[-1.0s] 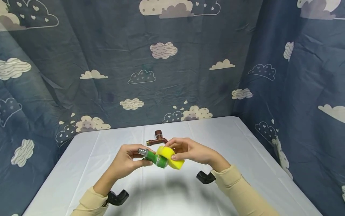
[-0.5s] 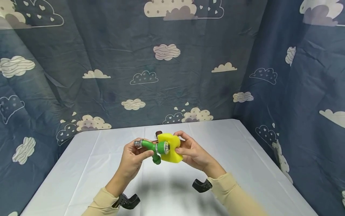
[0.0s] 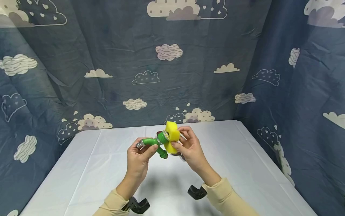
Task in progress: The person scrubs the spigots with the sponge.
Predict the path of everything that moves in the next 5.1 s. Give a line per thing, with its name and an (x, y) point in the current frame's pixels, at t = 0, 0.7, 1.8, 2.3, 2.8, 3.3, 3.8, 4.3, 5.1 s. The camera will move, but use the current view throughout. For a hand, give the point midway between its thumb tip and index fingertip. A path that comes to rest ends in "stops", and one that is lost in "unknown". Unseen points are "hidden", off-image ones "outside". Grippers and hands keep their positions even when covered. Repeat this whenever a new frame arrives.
green spigot: (154, 143) (154, 144) (157, 156) (155, 147) (157, 145) (153, 147) (157, 158) (148, 149) (149, 148)
yellow sponge: (172, 137) (168, 137) (174, 154) (172, 145) (173, 140) (168, 142) (171, 151) (175, 151) (170, 145)
left hand: (160, 143) (162, 144) (162, 157) (160, 148) (162, 146) (162, 147) (162, 158) (154, 150) (154, 148)
right hand: (178, 138) (173, 145) (178, 151) (179, 141) (177, 142) (172, 149) (174, 150) (177, 147) (175, 145)

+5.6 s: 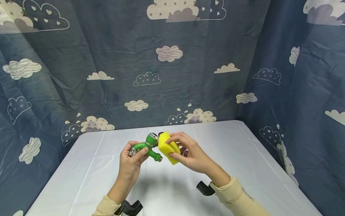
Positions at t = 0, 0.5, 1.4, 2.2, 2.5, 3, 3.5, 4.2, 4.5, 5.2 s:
green spigot: (147, 148) (146, 148) (147, 150) (148, 147) (155, 150) (158, 155) (158, 152) (141, 143) (130, 142) (111, 152)
yellow sponge: (169, 148) (165, 154) (170, 150) (172, 152) (174, 146) (174, 143) (173, 147) (173, 157) (182, 155) (199, 153)
left hand: (151, 146) (152, 148) (151, 141) (150, 138) (155, 141) (156, 147) (155, 148) (138, 143) (127, 143) (109, 153)
right hand: (173, 149) (168, 157) (174, 151) (177, 150) (179, 144) (179, 141) (177, 145) (177, 154) (185, 152) (202, 150)

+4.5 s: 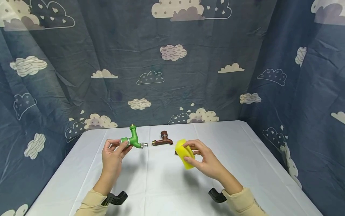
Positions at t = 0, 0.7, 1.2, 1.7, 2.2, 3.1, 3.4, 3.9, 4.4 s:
green spigot: (133, 140) (115, 150) (113, 155) stops
yellow sponge: (185, 154) (202, 153) (204, 153) (205, 153) (206, 153) (208, 151) stops
left hand: (130, 141) (112, 151) (110, 155) (109, 159) (108, 158) (137, 138) (148, 137) (159, 140) (162, 141)
right hand: (188, 151) (205, 149) (207, 149) (208, 150) (208, 149) (211, 147) stops

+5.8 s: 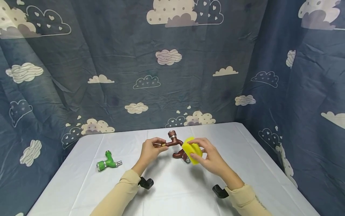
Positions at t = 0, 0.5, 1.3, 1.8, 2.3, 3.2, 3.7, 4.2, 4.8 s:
yellow sponge: (192, 151) (180, 146) (184, 143) (184, 142) (175, 143) (172, 146) (178, 143) (184, 142) (182, 135)
brown spigot: (173, 141) (176, 138) (170, 143) (169, 141) (168, 136) (168, 136) (167, 140) (167, 140) (169, 139)
left hand: (172, 144) (178, 148) (171, 149) (169, 149) (172, 147) (171, 147) (169, 148) (167, 148) (170, 150)
right hand: (193, 148) (181, 149) (186, 144) (186, 138) (176, 144) (173, 147) (180, 144) (187, 138) (188, 130)

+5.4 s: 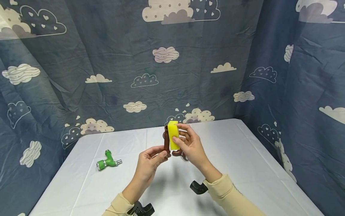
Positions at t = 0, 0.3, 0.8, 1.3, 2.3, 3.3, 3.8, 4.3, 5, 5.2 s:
yellow sponge: (174, 136) (171, 138) (170, 143) (171, 148) (173, 141) (174, 139) (174, 141) (174, 145) (171, 150) (170, 148)
brown spigot: (167, 139) (164, 138) (161, 133) (158, 132) (164, 143) (167, 146) (166, 144) (163, 140) stops
left hand: (172, 149) (170, 148) (168, 145) (166, 143) (169, 151) (173, 154) (174, 151) (168, 146) (166, 147) (164, 147)
right hand: (178, 131) (176, 136) (173, 142) (174, 147) (175, 144) (177, 138) (176, 142) (177, 147) (175, 157) (175, 155)

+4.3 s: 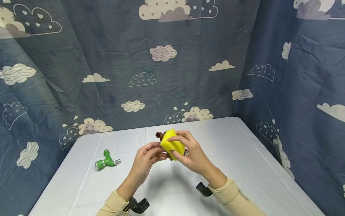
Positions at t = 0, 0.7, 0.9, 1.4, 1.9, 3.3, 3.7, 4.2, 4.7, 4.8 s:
yellow sponge: (172, 144) (169, 149) (169, 148) (167, 150) (172, 145) (177, 152) (176, 150) (175, 141) (176, 149) (175, 150)
brown spigot: (162, 139) (162, 138) (161, 137) (156, 141) (152, 150) (157, 152) (158, 150) (154, 145) (159, 149) (160, 150)
left hand: (167, 145) (165, 146) (163, 147) (162, 146) (160, 147) (160, 149) (163, 149) (158, 143) (160, 146) (160, 147)
right hand: (175, 146) (173, 157) (173, 155) (172, 157) (176, 151) (178, 143) (175, 146) (178, 142) (181, 139) (178, 141)

